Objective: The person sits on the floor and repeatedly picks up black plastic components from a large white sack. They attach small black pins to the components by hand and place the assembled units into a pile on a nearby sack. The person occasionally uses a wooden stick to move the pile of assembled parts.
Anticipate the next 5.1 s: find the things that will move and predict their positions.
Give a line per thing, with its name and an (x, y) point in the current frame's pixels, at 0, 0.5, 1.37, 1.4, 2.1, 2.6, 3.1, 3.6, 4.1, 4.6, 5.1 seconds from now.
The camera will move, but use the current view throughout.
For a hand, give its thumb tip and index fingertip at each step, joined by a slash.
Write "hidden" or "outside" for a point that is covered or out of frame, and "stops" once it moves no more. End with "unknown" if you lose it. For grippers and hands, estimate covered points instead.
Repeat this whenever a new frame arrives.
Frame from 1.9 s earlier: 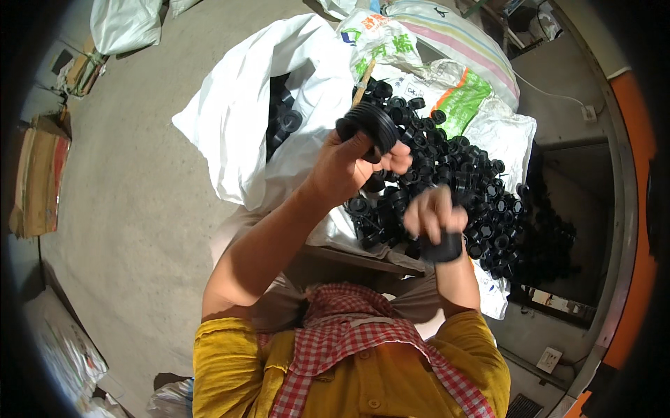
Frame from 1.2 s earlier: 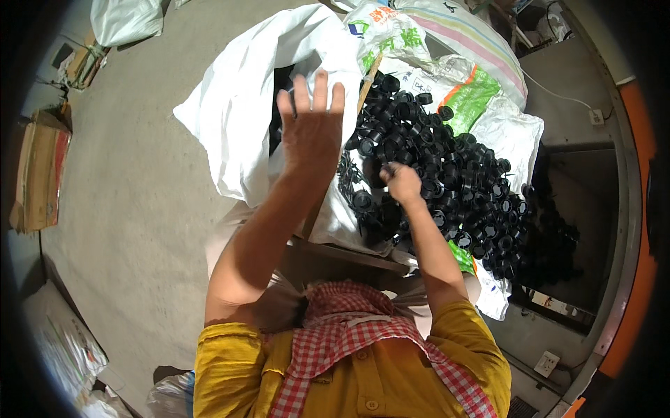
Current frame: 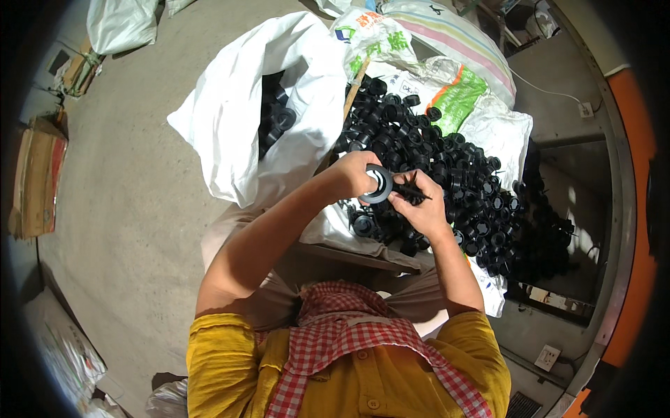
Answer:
black plastic threaded cap: (375, 183) (363, 123) hidden hidden hidden hidden hidden hidden hidden hidden hidden
black plastic threaded cap: (385, 209) (419, 246) hidden hidden hidden hidden hidden hidden hidden hidden hidden
black plastic threaded cap: (363, 225) (363, 225) (364, 224) (365, 224) (376, 184) (393, 198) hidden hidden hidden hidden hidden
black plastic threaded cap: hidden hidden hidden hidden hidden (410, 230) (394, 177) hidden hidden hidden hidden
black plastic threaded cap: hidden hidden hidden hidden hidden hidden hidden hidden (367, 180) (376, 182) (377, 167)
small black plastic pin: (412, 193) (443, 202) hidden hidden hidden hidden hidden hidden hidden hidden hidden
small black plastic pin: hidden hidden hidden hidden (402, 199) (412, 186) (422, 172) (390, 162) hidden hidden hidden
left hand: (372, 181)/(379, 171) (373, 130)/(380, 128) (357, 166)/(364, 125) (358, 168)/(362, 130) (378, 188)/(379, 172) (388, 188)/(400, 181) (401, 171)/(410, 160) (363, 169)/(365, 162) (323, 127)/(319, 98) (369, 194)/(372, 159) (373, 162)/(375, 151)
right hand: (393, 192)/(395, 179) (447, 226)/(435, 217) (379, 231)/(381, 220) (379, 232)/(381, 221) (394, 200)/(398, 192) (418, 205)/(417, 204) (433, 166)/(425, 166) (374, 158)/(379, 161) (357, 188)/(374, 171) (377, 188)/(372, 169) (389, 237)/(396, 166)

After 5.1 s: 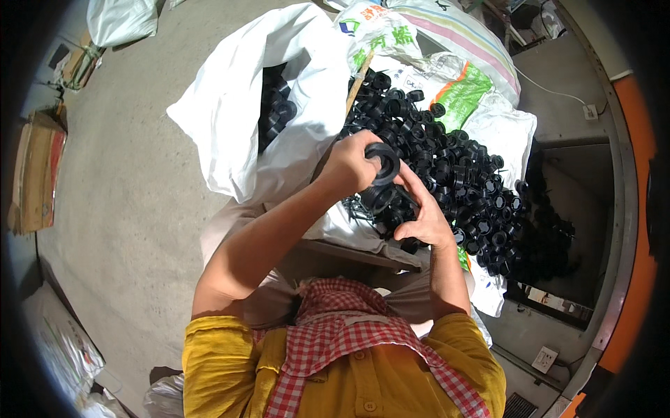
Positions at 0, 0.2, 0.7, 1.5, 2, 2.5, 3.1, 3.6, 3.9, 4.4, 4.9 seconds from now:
black plastic threaded cap: (381, 164) (380, 156) (395, 200) hidden hidden hidden hidden hidden hidden hidden hidden
black plastic threaded cap: (378, 198) (403, 192) (415, 225) (386, 173) hidden hidden hidden hidden hidden hidden hidden
black plastic threaded cap: hidden hidden hidden hidden (369, 193) (384, 150) (381, 166) (391, 143) hidden hidden hidden
black plastic threaded cap: hidden hidden hidden hidden hidden (395, 183) (396, 189) (433, 233) (392, 168) hidden hidden
small black plastic pin: hidden (424, 171) (422, 191) (415, 159) hidden hidden hidden hidden hidden hidden hidden
small black plastic pin: hidden hidden hidden hidden hidden hidden hidden (456, 186) (444, 174) hidden hidden
left hand: (377, 158)/(379, 147) (384, 153)/(385, 146) (392, 189)/(402, 185) (389, 172)/(390, 142) (349, 148)/(359, 117) (377, 160)/(382, 131) (375, 159)/(373, 152) (403, 166)/(407, 151) (398, 175)/(404, 148) (321, 114)/(330, 77) (374, 190)/(383, 150)
right hand: (392, 236)/(400, 163) (413, 210)/(415, 150) (395, 210)/(393, 205) (389, 141)/(385, 130) (372, 198)/(373, 181) (407, 176)/(417, 147) (393, 193)/(396, 166) (464, 206)/(448, 218) (429, 144)/(413, 152) (396, 190)/(385, 177) (409, 186)/(397, 162)

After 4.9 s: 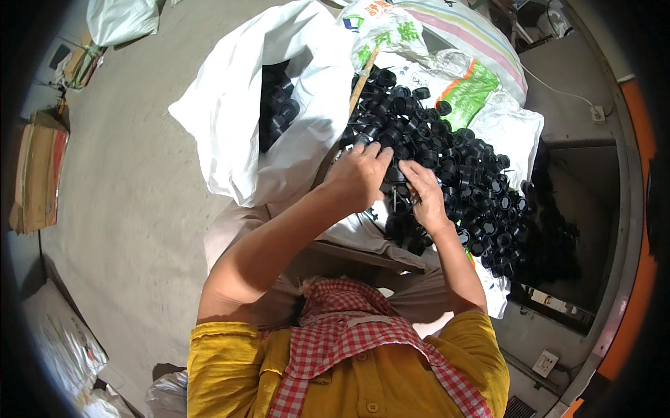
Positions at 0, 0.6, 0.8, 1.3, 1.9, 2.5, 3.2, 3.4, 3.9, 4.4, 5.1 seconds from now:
black plastic threaded cap: (394, 170) (385, 140) (397, 141) (393, 145) hidden hidden hidden hidden hidden hidden hidden
black plastic threaded cap: hidden (390, 180) (397, 187) (431, 211) (339, 104) hidden hidden hidden hidden hidden hidden
black plastic threaded cap: hidden hidden hidden hidden (370, 177) (381, 159) (406, 180) (380, 123) hidden hidden hidden
black plastic threaded cap: hidden hidden hidden hidden hidden hidden (415, 232) (424, 212) hidden hidden hidden
small black plastic pin: hidden (416, 167) (426, 177) (468, 172) (426, 175) hidden hidden hidden hidden hidden hidden
small black plastic pin: hidden hidden hidden hidden hidden hidden (434, 189) (458, 176) (408, 161) hidden hidden
left hand: (378, 192)/(388, 151) (391, 145)/(385, 136) (399, 151)/(391, 136) (395, 155)/(408, 138) (343, 120)/(346, 106) (378, 170)/(377, 134) (392, 168)/(402, 161) (384, 135)/(400, 125) (365, 154)/(372, 144) (346, 129)/(344, 93) (356, 111)/(352, 82)
right hand: (414, 187)/(402, 163) (402, 168)/(402, 156) (399, 165)/(396, 162) (468, 178)/(450, 188) (413, 170)/(413, 162) (400, 185)/(399, 178) (418, 208)/(416, 207) (462, 200)/(444, 202) (397, 167)/(397, 154) (364, 174)/(361, 152) (390, 157)/(393, 152)

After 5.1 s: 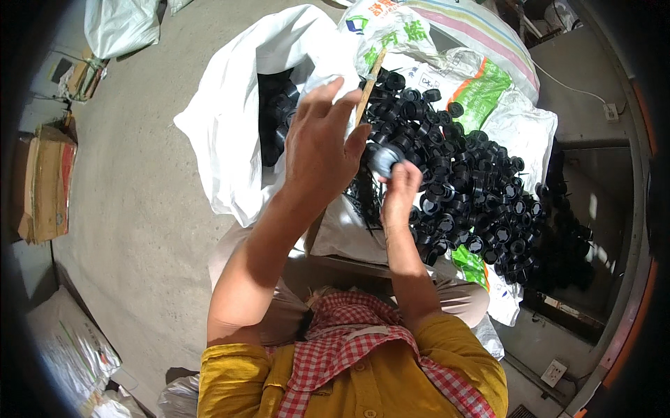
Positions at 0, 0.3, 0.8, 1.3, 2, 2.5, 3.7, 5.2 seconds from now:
black plastic threaded cap: hidden hidden hidden hidden hidden hidden (399, 225) (391, 177)
left hand: (358, 127)/(353, 95) (343, 118)/(336, 86) (365, 195)/(366, 163) (376, 202)/(379, 172) (370, 190)/(366, 170) (370, 213)/(372, 183) (406, 228)/(409, 218) (398, 188)/(404, 165)
right hand: (399, 167)/(403, 161) (387, 138)/(406, 126) (369, 105)/(379, 91) (359, 132)/(358, 123) (368, 206)/(370, 200) (384, 118)/(395, 97) (416, 236)/(438, 214) (447, 164)/(437, 150)

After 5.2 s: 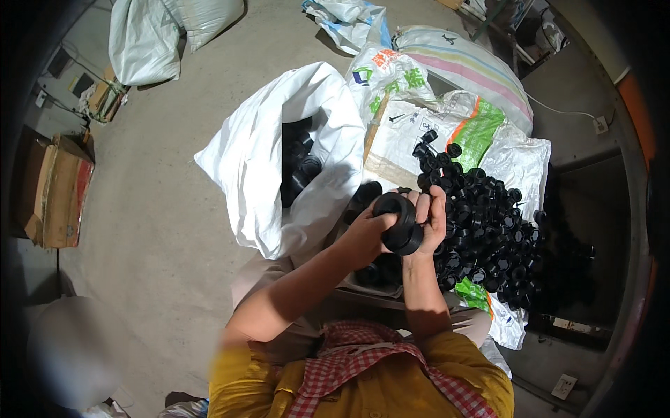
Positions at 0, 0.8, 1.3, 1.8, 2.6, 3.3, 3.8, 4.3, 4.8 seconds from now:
black plastic threaded cap: hidden hidden hidden (396, 226) (406, 250) (410, 237) hidden hidden hidden
black plastic threaded cap: hidden hidden hidden hidden (413, 279) (426, 314) hidden hidden hidden
small black plastic pin: hidden hidden hidden hidden (438, 251) (446, 279) (414, 212) hidden hidden
left hand: (399, 223)/(404, 204) (362, 201)/(364, 157) (376, 219)/(375, 193) (391, 242)/(391, 214) (405, 269)/(420, 226) (414, 238)/(423, 236) (389, 229)/(398, 210) (365, 197)/(363, 156) (407, 224)/(400, 212)
right hand: (441, 200)/(432, 189) (369, 207)/(382, 188) (382, 237)/(377, 230) (417, 245)/(417, 235) (417, 253)/(425, 236) (449, 287)/(435, 288) (408, 204)/(412, 190) (371, 219)/(367, 210) (411, 245)/(402, 232)

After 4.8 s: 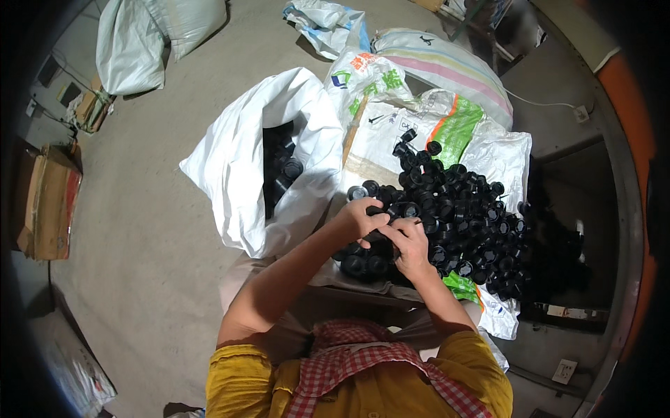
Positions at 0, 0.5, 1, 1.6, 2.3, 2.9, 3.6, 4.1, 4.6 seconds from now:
black plastic threaded cap: (377, 217) (386, 240) (398, 288) hidden hidden hidden hidden hidden hidden
black plastic threaded cap: hidden (381, 267) (421, 306) (382, 237) hidden hidden hidden hidden hidden
black plastic threaded cap: hidden hidden hidden hidden hidden (391, 212) (360, 189) hidden hidden
black plastic threaded cap: hidden hidden hidden hidden hidden (397, 247) (415, 307) hidden hidden
small black plastic pin: (412, 222) (407, 252) hidden hidden hidden hidden hidden hidden hidden
small black plastic pin: hidden hidden hidden hidden hidden (429, 231) (411, 214) (402, 205) hidden
left hand: (388, 219)/(382, 209) (386, 242)/(400, 214) (401, 283)/(416, 270) (376, 247)/(384, 222) (348, 211)/(344, 175) (397, 233)/(400, 216) (377, 216)/(390, 195) (364, 225)/(374, 202) (348, 200)/(345, 160)
right hand: (394, 241)/(384, 228) (391, 250)/(389, 246) (422, 272)/(409, 285) (388, 221)/(387, 204) (352, 209)/(353, 206) (412, 227)/(409, 226) (438, 276)/(428, 276) (392, 202)/(394, 201) (364, 205)/(373, 203)

